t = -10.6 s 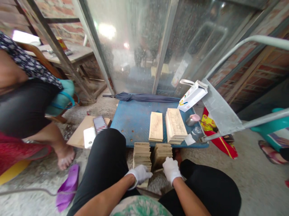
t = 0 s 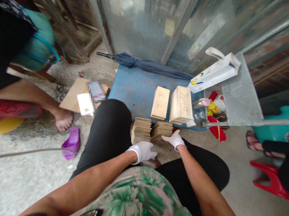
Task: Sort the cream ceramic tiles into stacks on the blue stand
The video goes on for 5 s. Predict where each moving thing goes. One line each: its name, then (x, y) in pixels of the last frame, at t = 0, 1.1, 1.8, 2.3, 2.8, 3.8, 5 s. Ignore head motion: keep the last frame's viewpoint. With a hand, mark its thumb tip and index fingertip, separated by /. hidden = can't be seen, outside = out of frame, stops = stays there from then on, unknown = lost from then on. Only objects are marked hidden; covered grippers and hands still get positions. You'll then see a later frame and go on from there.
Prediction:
cream ceramic tile: hidden (164, 129) (172, 140) (165, 135) (157, 128) (163, 114) (161, 101)
left hand: (157, 154)/(151, 153) (154, 152)/(149, 151) (158, 145)/(158, 136) (163, 145)/(165, 142) unknown
right hand: (162, 137)/(176, 130) (158, 132)/(174, 128) (171, 137)/(196, 128) (164, 128)/(193, 111) (154, 139)/(175, 123) (155, 115)/(164, 110) (153, 104)/(167, 102)

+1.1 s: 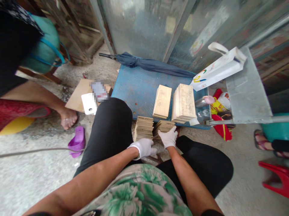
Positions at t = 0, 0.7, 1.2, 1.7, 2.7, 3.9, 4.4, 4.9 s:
cream ceramic tile: (166, 128) (174, 138) (166, 134) (159, 126) (165, 112) (163, 99) stops
left hand: (156, 150)/(152, 149) (160, 143)/(160, 134) (164, 142)/(167, 140) unknown
right hand: (160, 131)/(176, 127) (173, 135)/(199, 125) (165, 126)/(195, 108) (156, 137)/(177, 120) (156, 114)/(166, 109) (155, 102)/(169, 100) (168, 112)/(169, 114) (168, 131)/(178, 127)

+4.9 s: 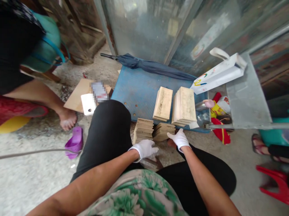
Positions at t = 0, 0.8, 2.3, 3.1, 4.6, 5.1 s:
cream ceramic tile: hidden (166, 129) (173, 135) (160, 131) (164, 102) (163, 102)
left hand: (158, 149)/(155, 149) (157, 149)/(152, 150) (162, 145)/(162, 146) (158, 140)/(158, 141) unknown
right hand: (168, 133)/(178, 130) (158, 131)/(177, 130) (165, 136)/(194, 123) (153, 143)/(169, 128) (156, 103)/(175, 99) (161, 98)/(168, 100)

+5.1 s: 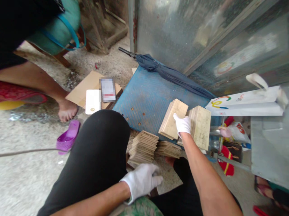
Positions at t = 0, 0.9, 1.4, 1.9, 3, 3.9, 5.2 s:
cream ceramic tile: hidden (170, 149) (171, 150) (170, 150) (181, 180) (163, 156) (179, 119)
left hand: (161, 178)/(158, 181) (159, 180)/(154, 179) (158, 182)/(153, 179) (158, 185)/(152, 177) (168, 186)/(169, 179) (170, 172)/(168, 159) (163, 171)/(161, 175)
right hand: (174, 114)/(181, 116) (162, 150)/(184, 152) (160, 148)/(183, 151) (160, 149)/(181, 151) (177, 176)/(209, 167) (151, 167)/(176, 151) (169, 116)/(188, 116)

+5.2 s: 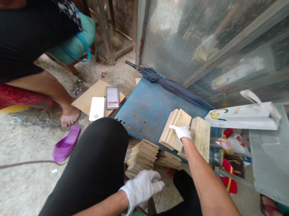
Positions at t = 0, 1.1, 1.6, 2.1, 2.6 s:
cream ceramic tile: hidden hidden (172, 158) (172, 160) (178, 185)
left hand: (164, 184)/(162, 188) (164, 188)/(159, 187) (159, 188)/(154, 186) (159, 189)/(155, 188) (164, 185)/(164, 169)

